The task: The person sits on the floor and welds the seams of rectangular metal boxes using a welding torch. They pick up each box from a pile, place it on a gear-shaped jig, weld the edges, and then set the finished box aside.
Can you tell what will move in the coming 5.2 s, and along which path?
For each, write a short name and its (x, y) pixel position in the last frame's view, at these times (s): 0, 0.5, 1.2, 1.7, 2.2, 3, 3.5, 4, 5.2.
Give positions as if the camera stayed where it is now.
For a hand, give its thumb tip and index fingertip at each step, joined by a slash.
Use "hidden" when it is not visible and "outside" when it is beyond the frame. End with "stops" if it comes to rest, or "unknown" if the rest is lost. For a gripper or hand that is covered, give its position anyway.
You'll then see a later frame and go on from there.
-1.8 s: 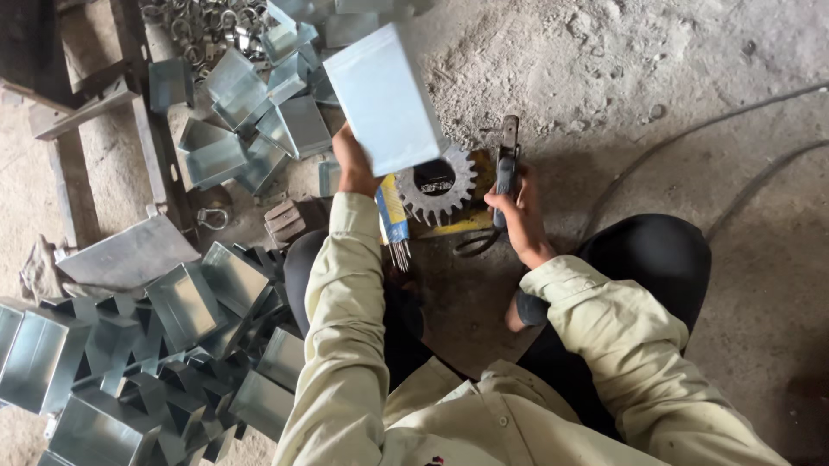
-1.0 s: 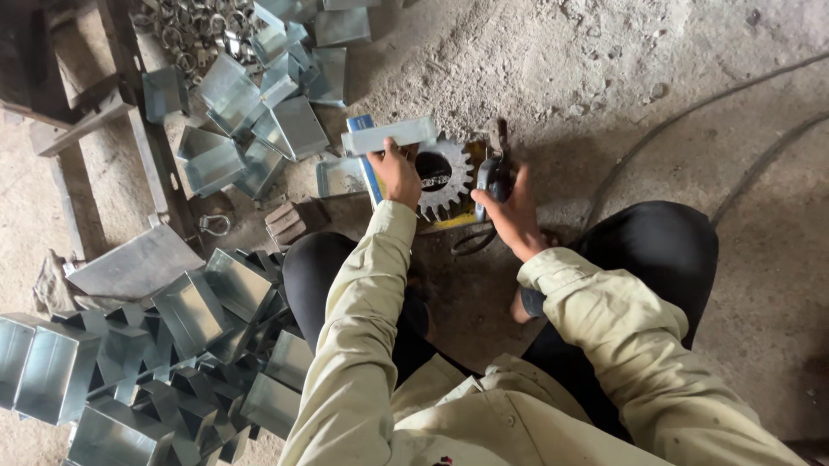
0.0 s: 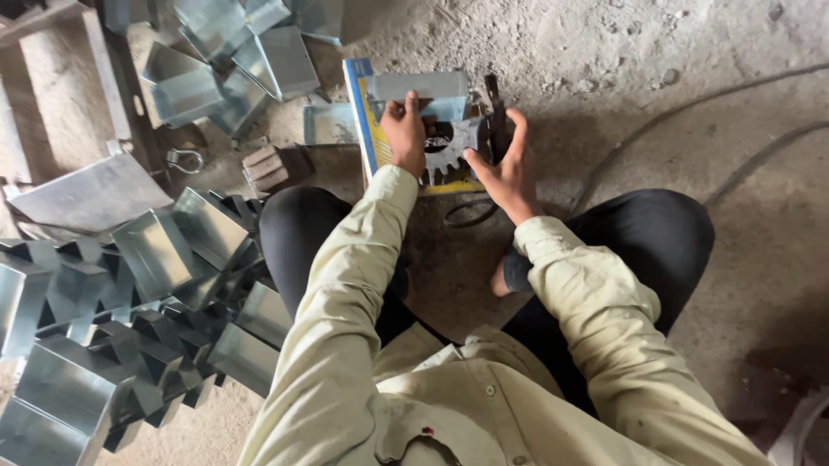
black welding electrode holder: (494, 127) (495, 132) (504, 117) (498, 117) (515, 113) (534, 115) (507, 120) stops
rectangular sheet-metal box: (417, 93) (421, 105) (428, 89) (424, 92) (429, 91) (438, 96) (448, 111) (441, 122) (441, 122)
left hand: (411, 93)/(416, 101) (416, 105)/(423, 113) (426, 90)/(430, 102) (426, 90)/(430, 102) (428, 90)/(433, 102) (438, 104)/(443, 99) (445, 98)/(445, 95) (375, 45)/(387, 33) (328, 40)/(327, 47)
right hand: (468, 151)/(509, 110) (473, 154)/(515, 115) (476, 144)/(513, 107) (475, 145)/(509, 107) (488, 133)/(533, 100) (510, 132)/(548, 105) (483, 145)/(520, 108) (482, 148)/(515, 110) (480, 145)/(513, 109)

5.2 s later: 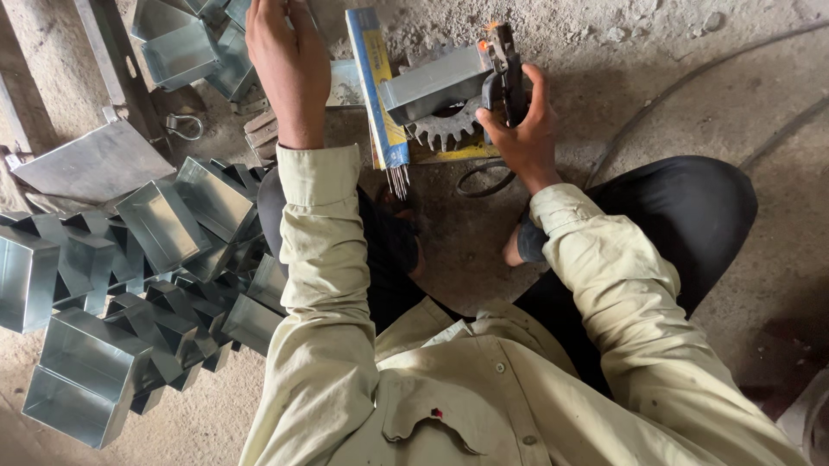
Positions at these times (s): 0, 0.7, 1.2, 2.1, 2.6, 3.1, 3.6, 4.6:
black welding electrode holder: (508, 78) (518, 74) (538, 77) (513, 106) (510, 102) (524, 96) (550, 93) (552, 106)
rectangular sheet-metal box: (437, 84) (437, 84) (434, 35) (441, 54) (440, 61) (429, 61) (439, 61) hidden
left hand: outside/(293, 4) (366, 23)/(349, 8) (439, 37)/(432, 39) (434, 56)/(438, 54) (434, 59)/(441, 71) (427, 62)/(436, 66) (432, 50)/(441, 56) (113, 62)/(77, 23)
right hand: (482, 111)/(520, 67) (492, 101)/(535, 63) (507, 103)/(554, 69) (484, 135)/(525, 104) (482, 133)/(523, 103) (500, 121)/(549, 88) (530, 103)/(573, 81) (554, 95)/(555, 90)

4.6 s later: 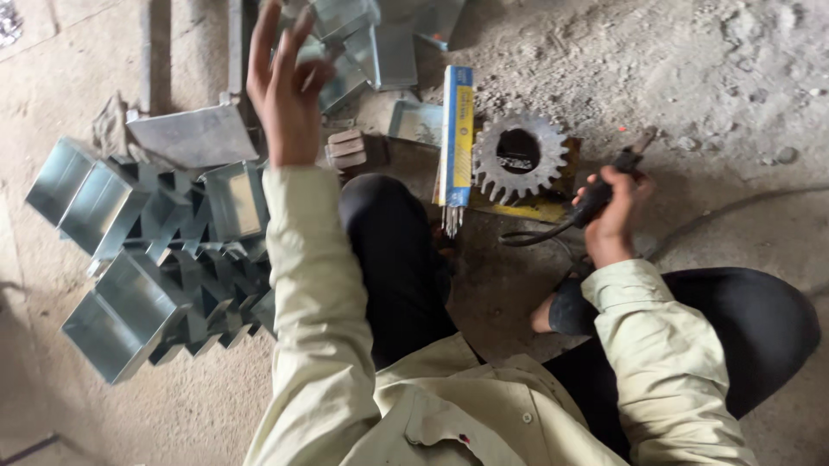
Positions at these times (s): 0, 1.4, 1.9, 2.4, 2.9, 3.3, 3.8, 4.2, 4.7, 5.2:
black welding electrode holder: (610, 181) (579, 193) (586, 162) (586, 149) (580, 150) (577, 150) (580, 156) (581, 160) (580, 156) (596, 155)
rectangular sheet-metal box: hidden (305, 246) (514, 115) (523, 132) (523, 128) (516, 133) (516, 133) (516, 133) (516, 133) (525, 130)
left hand: (287, 48)/(272, 17) (302, 240)/(298, 229) (479, 103)/(497, 93) (505, 115)/(517, 107) (501, 100)/(511, 86) (487, 89)/(494, 74) (484, 90)/(491, 76) (482, 82)/(487, 63) (481, 84)/(482, 71) (514, 153)/(506, 87)
right hand: (615, 172)/(615, 169) (589, 178)/(587, 178) (565, 178)/(594, 159) (549, 174)/(598, 144) (544, 171)/(594, 141) (544, 177)/(592, 147) (544, 179)/(592, 149) (548, 180)/(597, 150) (546, 182)/(595, 151) (563, 173)/(612, 155)

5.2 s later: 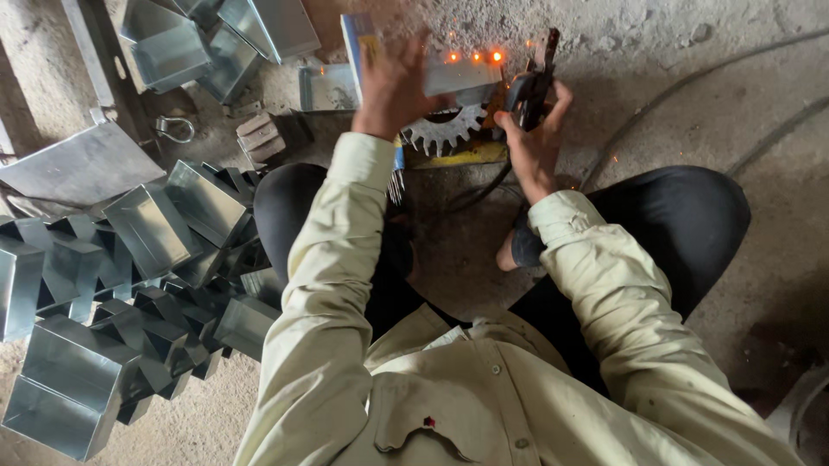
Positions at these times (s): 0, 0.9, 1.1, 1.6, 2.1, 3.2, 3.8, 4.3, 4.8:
black welding electrode holder: (532, 88) (509, 91) (507, 88) (504, 89) (513, 83) (552, 84) (528, 94) (523, 106) (528, 108)
rectangular sheet-metal box: (451, 78) (430, 56) (430, 56) (430, 57) (432, 56) (454, 87) (465, 85) (452, 97) (452, 97)
left hand: (447, 103)/(419, 30) (438, 56)/(444, 65) (441, 57)/(447, 65) (439, 59)/(447, 65) (440, 58)/(449, 69) (459, 104)/(467, 92) (450, 47)/(460, 27) (291, 25)/(299, 3) (300, 36)/(308, 3)
right hand: (502, 116)/(548, 83) (477, 129)/(521, 82) (478, 126)/(522, 77) (475, 127)/(519, 75) (482, 121)/(527, 72) (519, 100)/(577, 72) (501, 129)/(547, 90) (499, 138)/(535, 99) (500, 137)/(536, 96)

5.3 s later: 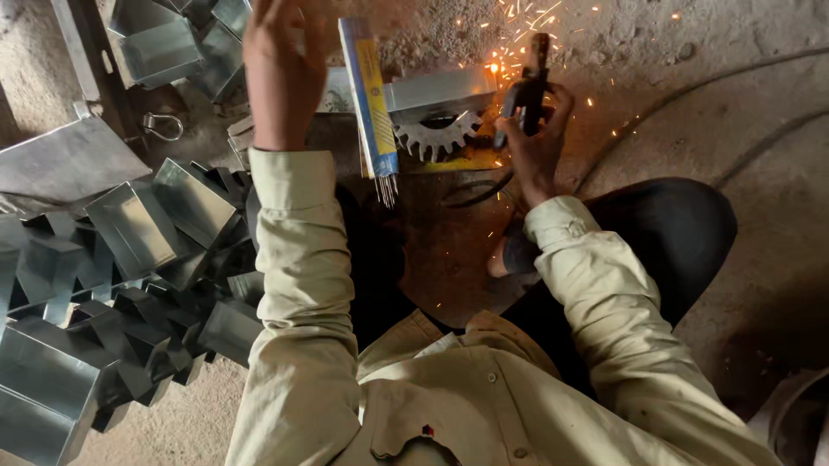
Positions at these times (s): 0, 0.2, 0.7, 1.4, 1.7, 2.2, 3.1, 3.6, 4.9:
black welding electrode holder: (527, 91) (532, 89) (534, 92) (508, 105) (509, 105) (508, 105) (546, 105) (533, 103) (524, 108)
rectangular sheet-metal box: (439, 93) (439, 93) (443, 30) (446, 44) (445, 45) (438, 48) (439, 53) hidden hidden
left hand: (313, 13)/outside (405, 68)/(396, 24) (452, 56)/(430, 40) (439, 43)/(432, 51) (441, 45)/(433, 53) (441, 44)/(436, 50) (429, 45)/(430, 53) (372, 27)/outside (505, 276)/(514, 272)
right hand: (503, 121)/(547, 87) (507, 119)/(547, 87) (509, 117)/(550, 87) (486, 133)/(526, 102) (486, 135)/(525, 102) (483, 137)/(522, 104) (532, 122)/(551, 106) (501, 113)/(560, 89) (527, 106)/(523, 102)

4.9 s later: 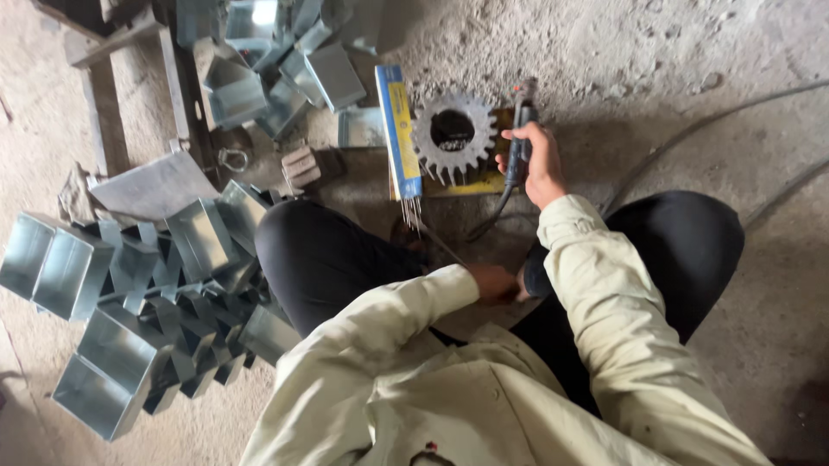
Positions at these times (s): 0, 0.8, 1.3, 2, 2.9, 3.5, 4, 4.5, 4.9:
black welding electrode holder: (521, 133) (533, 114) (548, 99) (541, 91) (528, 91) (486, 268) (508, 177) (538, 84) (537, 78)
thin welding rod: (443, 246) (447, 214) (380, 114) (411, 67) (404, 180) (400, 237) (396, 164) (389, 62) (391, 54)
left hand: (515, 298)/(525, 296) (476, 137)/(490, 122) (417, 74)/(430, 48) (442, 68)/(449, 52) unknown
right hand: (521, 130)/(521, 130) (509, 130)/(537, 112) (535, 116)/(552, 105) (535, 119)/(522, 103) (515, 116)/(511, 98) (482, 279)/(474, 271) (500, 185)/(491, 184) (528, 114)/(519, 101) (528, 109)/(520, 94)

